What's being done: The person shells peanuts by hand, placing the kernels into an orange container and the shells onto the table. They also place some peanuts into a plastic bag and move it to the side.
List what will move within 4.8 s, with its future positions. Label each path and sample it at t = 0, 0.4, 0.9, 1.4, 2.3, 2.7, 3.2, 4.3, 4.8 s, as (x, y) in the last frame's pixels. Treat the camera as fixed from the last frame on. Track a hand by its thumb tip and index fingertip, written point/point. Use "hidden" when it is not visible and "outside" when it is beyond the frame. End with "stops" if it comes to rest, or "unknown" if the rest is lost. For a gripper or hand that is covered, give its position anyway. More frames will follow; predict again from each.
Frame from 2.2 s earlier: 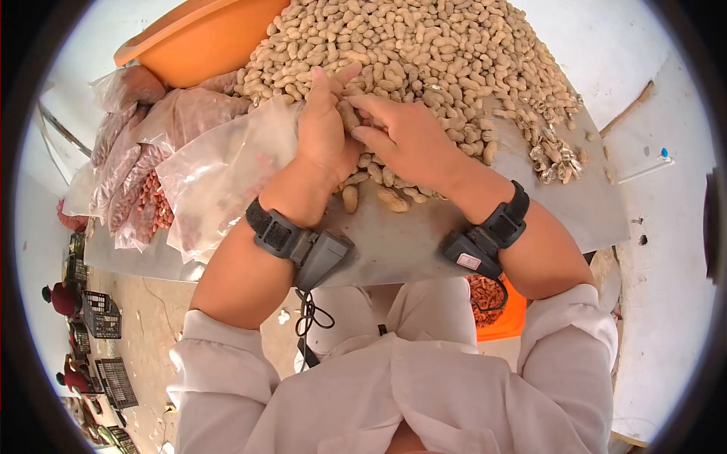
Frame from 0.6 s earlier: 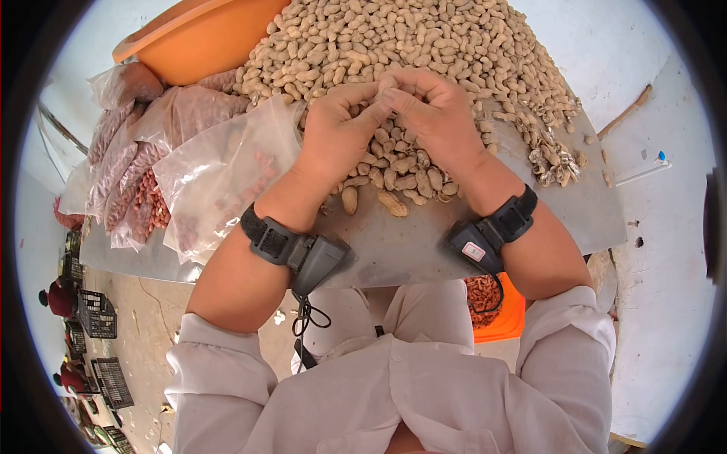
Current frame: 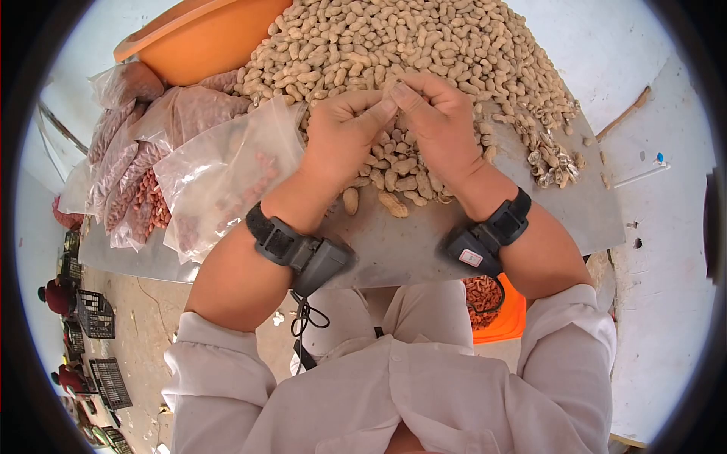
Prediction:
tan peanut pod: (391, 91) (391, 87) (394, 86) (395, 91) (383, 89) (385, 87) (404, 109) (366, 74) (393, 88)
left hand: (389, 102)/(394, 118) (385, 95)/(400, 105) (389, 101)/(393, 85) (383, 103)/(390, 80) (375, 91)/(387, 93) (374, 88)/(387, 92) (391, 111)/(405, 95) (360, 82)/(371, 77) (378, 99)/(387, 70)
right hand: (399, 89)/(390, 93) (408, 79)/(392, 86) (411, 77)/(402, 96) (408, 80)/(400, 103) (399, 83)/(392, 99) (406, 84)/(399, 95) (407, 88)/(407, 99) (389, 102)/(376, 95) (386, 99)/(386, 108)

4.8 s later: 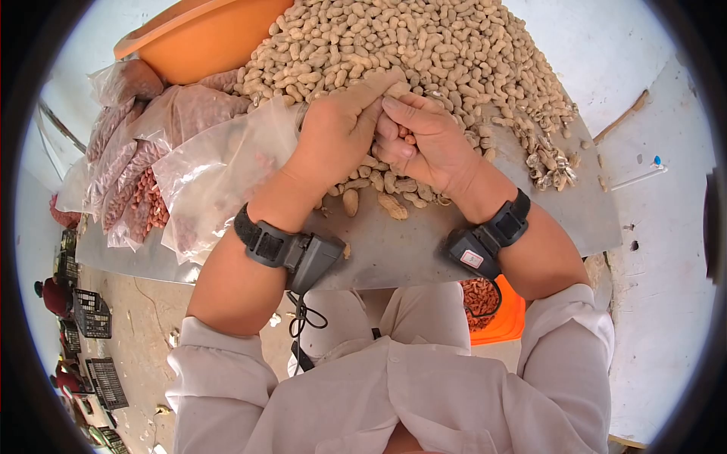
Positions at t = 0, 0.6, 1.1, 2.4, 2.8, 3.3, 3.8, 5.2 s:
small tan peanut pod: hidden hidden hidden hidden (354, 118) (373, 127) (390, 96) (393, 94)
left hand: (380, 101)/(389, 72) (389, 103)/(399, 96) (427, 217)/(423, 213) (417, 175)/(421, 179) (308, 78)/(353, 73) (337, 76)/(385, 82) (384, 100)/(388, 89) (380, 96)/(386, 91)
right hand: (387, 101)/(388, 110) (512, 44)/(500, 39) (345, 96)/(347, 104) (214, 84)/(208, 84) (355, 124)/(339, 111) (388, 131)/(378, 119) (393, 109)/(393, 99) (401, 97)/(393, 89)

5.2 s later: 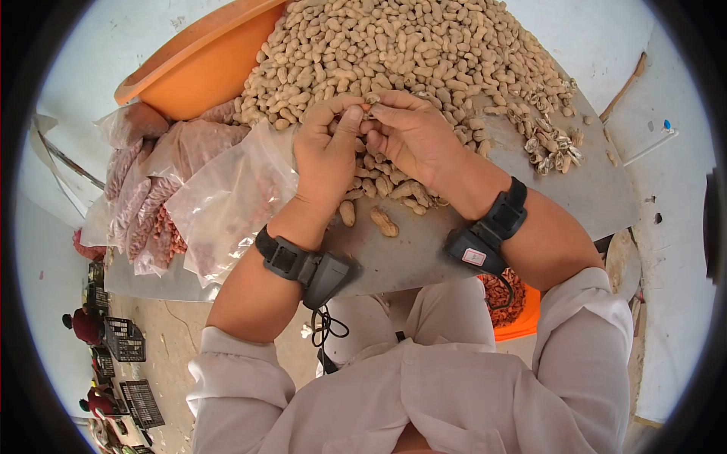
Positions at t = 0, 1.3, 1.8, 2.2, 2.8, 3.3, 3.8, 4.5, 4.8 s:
small tan peanut pod: hidden hidden hidden hidden hidden hidden (330, 136) (362, 108) (368, 107)
left hand: (356, 109)/(361, 103) (366, 116)/(370, 113) (367, 121)/(368, 103) (363, 117)/(366, 102) (364, 122)/(370, 97) (327, 100)/(348, 91) (315, 101)/(349, 94) (363, 110)/(368, 90) (373, 113)/(371, 94)
right hand: (376, 106)/(367, 101) (374, 106)/(365, 108) (382, 96)/(374, 104) (377, 107)/(371, 115) (368, 109)/(370, 122) (405, 64)/(401, 76) (460, 42)/(449, 31) (363, 112)/(357, 110) (367, 111)/(367, 108)

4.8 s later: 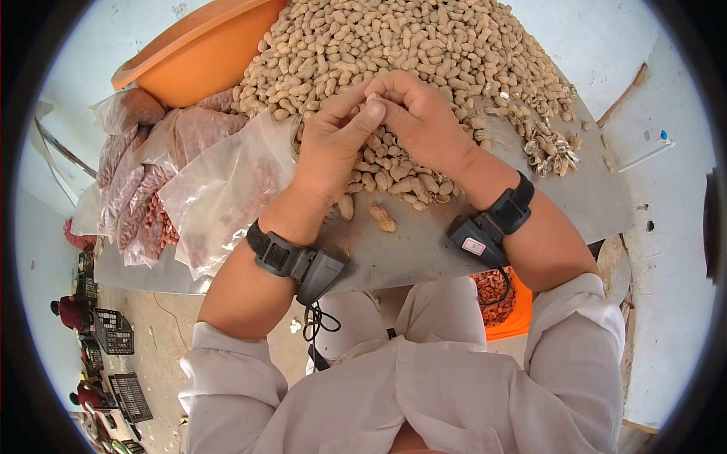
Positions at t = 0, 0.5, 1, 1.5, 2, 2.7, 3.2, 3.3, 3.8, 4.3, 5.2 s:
small tan peanut pod: (374, 100) (374, 102) (367, 103) (374, 96) (322, 104) hidden hidden hidden hidden hidden hidden
left hand: (380, 106)/(377, 87) (371, 99)/(381, 97) (356, 97)/(370, 108) (367, 103)/(381, 104) (301, 91)/(326, 88) (330, 92)/(338, 91) (368, 105)/(376, 100) (368, 102)/(377, 100) (368, 113)/(380, 107) (370, 114)/(380, 119) (375, 110)/(383, 95)
right hand: (373, 104)/(372, 101) (375, 105)/(370, 101) (375, 104)/(366, 100) (385, 95)/(364, 93) (370, 122)/(366, 115) (387, 144)/(375, 137) (379, 100)/(368, 98) (379, 98)/(365, 94) (360, 110)/(349, 111) (368, 102)/(353, 108) (389, 82)/(374, 99)

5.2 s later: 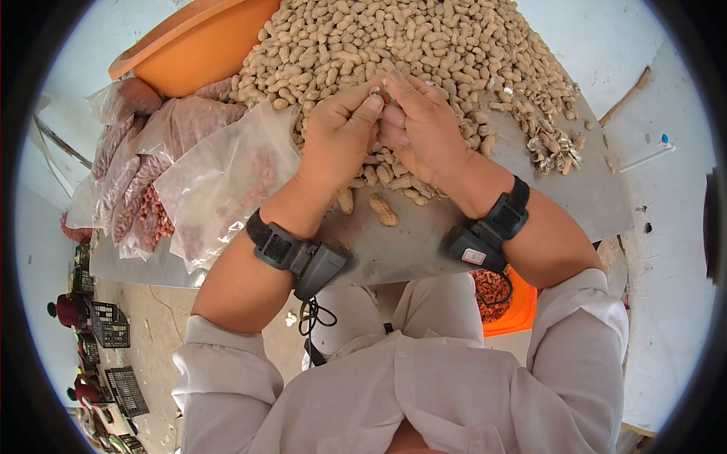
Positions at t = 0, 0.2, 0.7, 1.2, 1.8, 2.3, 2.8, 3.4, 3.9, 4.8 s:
tan peanut pod: (379, 89) (382, 88) (323, 107) hidden hidden hidden hidden hidden hidden hidden
plump tan peanut pod: (345, 200) (345, 200) (345, 200) (334, 194) (377, 86) (378, 93) (378, 83) (384, 85) (383, 89) (377, 102)
left hand: (379, 100)/(387, 86) (374, 102)/(380, 78) (320, 77)/(336, 81) (304, 78)/(322, 70) (374, 97)/(376, 93) (380, 108)/(380, 103) (371, 92)/(386, 92) (380, 100)/(375, 84) (374, 102)/(377, 75) (359, 87)/(374, 96)
right hand: (394, 72)/(378, 88) (399, 71)/(384, 95) (372, 98)/(368, 112) (345, 198)/(339, 193) (387, 84)/(377, 79) (382, 88)/(374, 90) (389, 82)/(378, 85) (399, 83)/(388, 95) (400, 89)/(396, 103) (364, 116)/(367, 94)

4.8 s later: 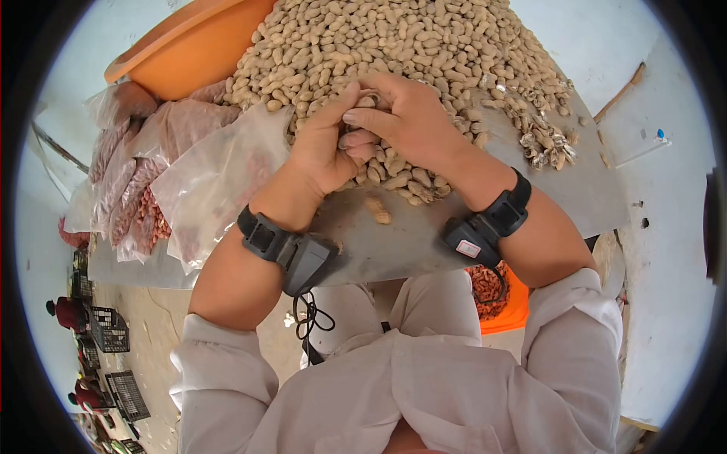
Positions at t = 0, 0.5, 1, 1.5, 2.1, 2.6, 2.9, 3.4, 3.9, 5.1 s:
tan peanut pod: hidden hidden hidden hidden (368, 107) (357, 100) (360, 108) (359, 87) (369, 98) hidden
left hand: (350, 87)/(365, 96) (284, 60)/(290, 68) (567, 25)/(527, 15) (302, 69)/(316, 55) (350, 104)/(352, 88) (352, 105)/(358, 91) (351, 107)/(358, 100) (350, 99)/(354, 83) (356, 106)/(362, 91) (380, 216)/(394, 205)
right hand: (356, 115)/(358, 93) (360, 116)/(367, 109) (362, 142)/(360, 135) (392, 131)/(391, 130) (381, 119)/(389, 114) (369, 109)/(370, 105) (364, 112)/(378, 111) (375, 85)/(368, 105) (382, 85)/(371, 103) (368, 99)/(362, 104)

